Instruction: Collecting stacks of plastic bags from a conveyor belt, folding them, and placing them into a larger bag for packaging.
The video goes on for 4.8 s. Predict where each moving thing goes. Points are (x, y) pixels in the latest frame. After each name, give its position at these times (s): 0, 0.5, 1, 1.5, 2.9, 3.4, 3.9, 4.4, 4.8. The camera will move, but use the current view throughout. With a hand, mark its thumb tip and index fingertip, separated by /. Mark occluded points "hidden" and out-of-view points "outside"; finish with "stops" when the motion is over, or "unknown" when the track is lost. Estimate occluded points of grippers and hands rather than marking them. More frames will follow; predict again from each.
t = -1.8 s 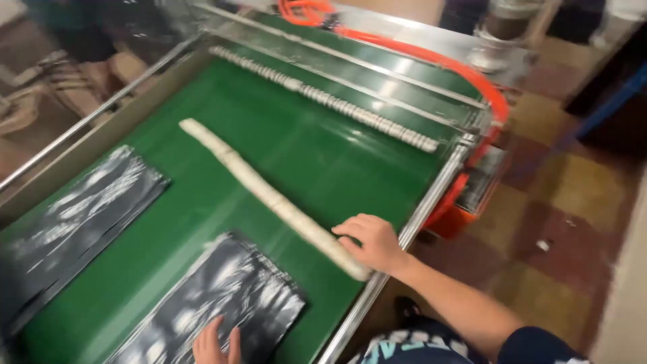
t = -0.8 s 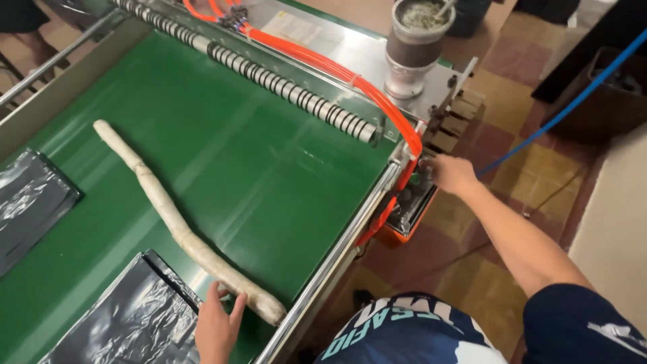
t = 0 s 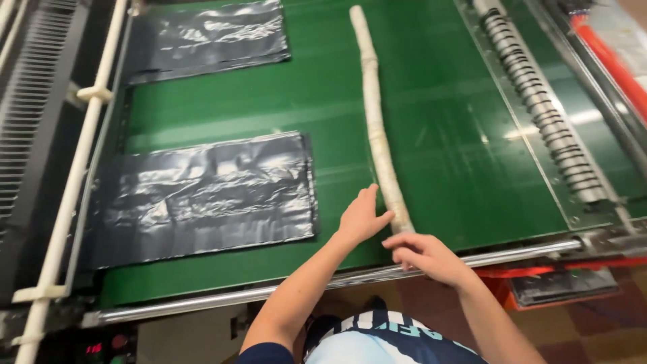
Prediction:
stack of black plastic bags: (202, 200) (195, 201) (188, 198) (175, 194) (273, 198) (273, 202) (270, 205) (269, 204) (286, 173)
left hand: (394, 214)/(376, 189) (241, 208)/(224, 185) (242, 210)/(226, 191) (249, 196)/(247, 180) (211, 192)/(216, 196) (218, 205)/(222, 215) (214, 202)/(221, 214) (204, 197)/(192, 202) (228, 155)/(223, 154)
right hand: (397, 253)/(385, 246) (305, 192)/(328, 188) (287, 193)/(308, 193) (290, 175)/(278, 170) (307, 154)/(309, 152) (305, 173)/(314, 163) (274, 167)/(292, 150) (279, 161)/(281, 152) (318, 135)/(320, 124)

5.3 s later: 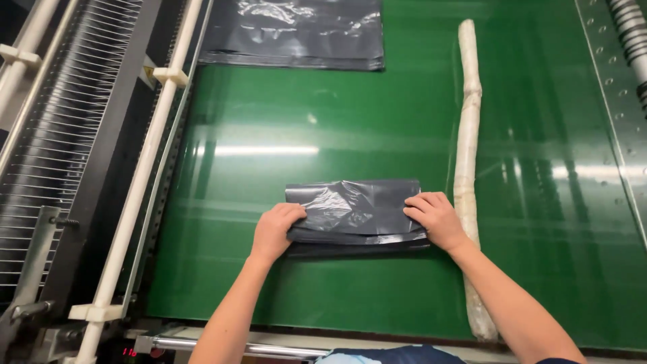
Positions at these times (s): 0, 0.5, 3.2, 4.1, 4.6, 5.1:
stack of black plastic bags: (293, 30) (293, 30) (309, 32) (339, 121) (320, 123) (321, 117)
left hand: (294, 227)/(306, 218) (358, 242)/(351, 207) (363, 74)/(359, 73) (275, 92)/(276, 91) (257, 100)/(271, 107) (255, 123)/(278, 133)
right hand: (415, 209)/(406, 211) (361, 256)/(353, 214) (431, 278)/(427, 256) (394, 133)/(392, 125) (371, 118)/(375, 115) (374, 105)/(376, 104)

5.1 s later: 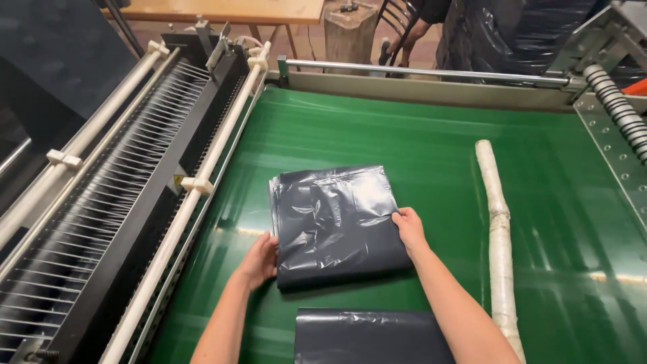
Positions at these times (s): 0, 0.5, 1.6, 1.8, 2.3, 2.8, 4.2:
stack of black plastic bags: (339, 226) (334, 229) (328, 239) (328, 240) (330, 240) (331, 239) (332, 268)
left hand: (271, 231)/(293, 239) (285, 256)/(294, 262) (271, 262)/(268, 271) (273, 266)/(267, 273) (277, 267)/(271, 270) (342, 262)/(334, 235) (288, 239)/(274, 246)
right hand: (393, 214)/(395, 212) (398, 250)/(411, 247) (388, 270)/(393, 261) (393, 264)/(396, 262) (391, 264)/(400, 247) (365, 227)/(391, 214) (381, 267)/(383, 269)

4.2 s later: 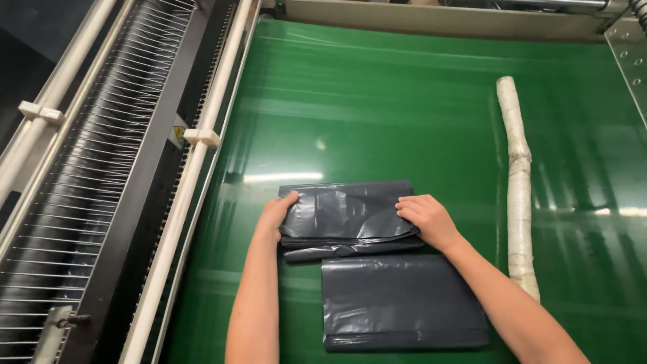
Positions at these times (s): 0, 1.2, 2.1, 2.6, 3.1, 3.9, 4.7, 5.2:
stack of black plastic bags: (349, 217) (352, 221) outside outside outside outside outside outside
left hand: (301, 190)/(285, 197) (317, 212)/(308, 207) outside outside outside outside outside outside
right hand: (400, 214)/(401, 216) (394, 201)/(393, 199) outside outside outside outside outside outside

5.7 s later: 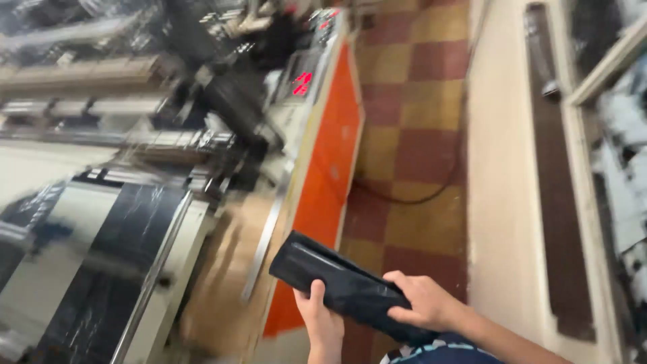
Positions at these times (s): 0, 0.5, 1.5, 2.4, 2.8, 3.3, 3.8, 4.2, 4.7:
stack of black plastic bags: (349, 288) (375, 102) outside outside outside outside outside outside outside
left hand: (318, 280)/(307, 267) (370, 97)/(358, 90) outside outside outside outside outside outside outside
right hand: (390, 312)/(385, 282) (385, 106)/(386, 97) outside outside outside outside outside outside outside

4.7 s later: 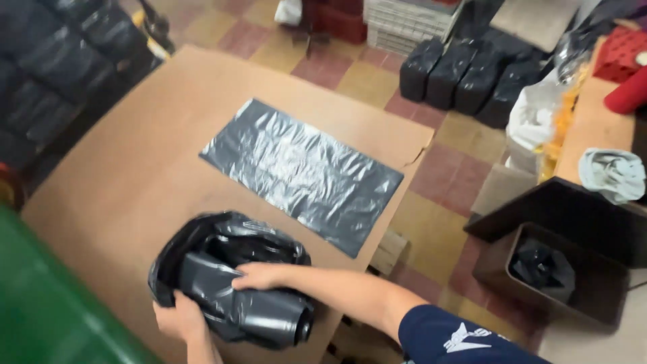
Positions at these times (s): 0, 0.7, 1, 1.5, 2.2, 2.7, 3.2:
stack of black plastic bags: (246, 298) (255, 287) (252, 291) (261, 290) (259, 307) hidden hidden
large black packaging bag: (227, 265) (231, 271) (233, 272) (235, 280) (230, 287) (228, 294) (263, 328)
left hand: (175, 293)/(167, 292) (240, 316)/(228, 308) (245, 340)/(214, 320) outside/(284, 352) (282, 354)/(283, 352) (303, 339)/(306, 328) outside
right hand: (232, 284)/(236, 281) (227, 272)/(230, 264) (219, 275)/(226, 268) (217, 273)/(224, 271) (223, 315)/(224, 265) (235, 300)/(221, 261) (241, 359)/(233, 350)

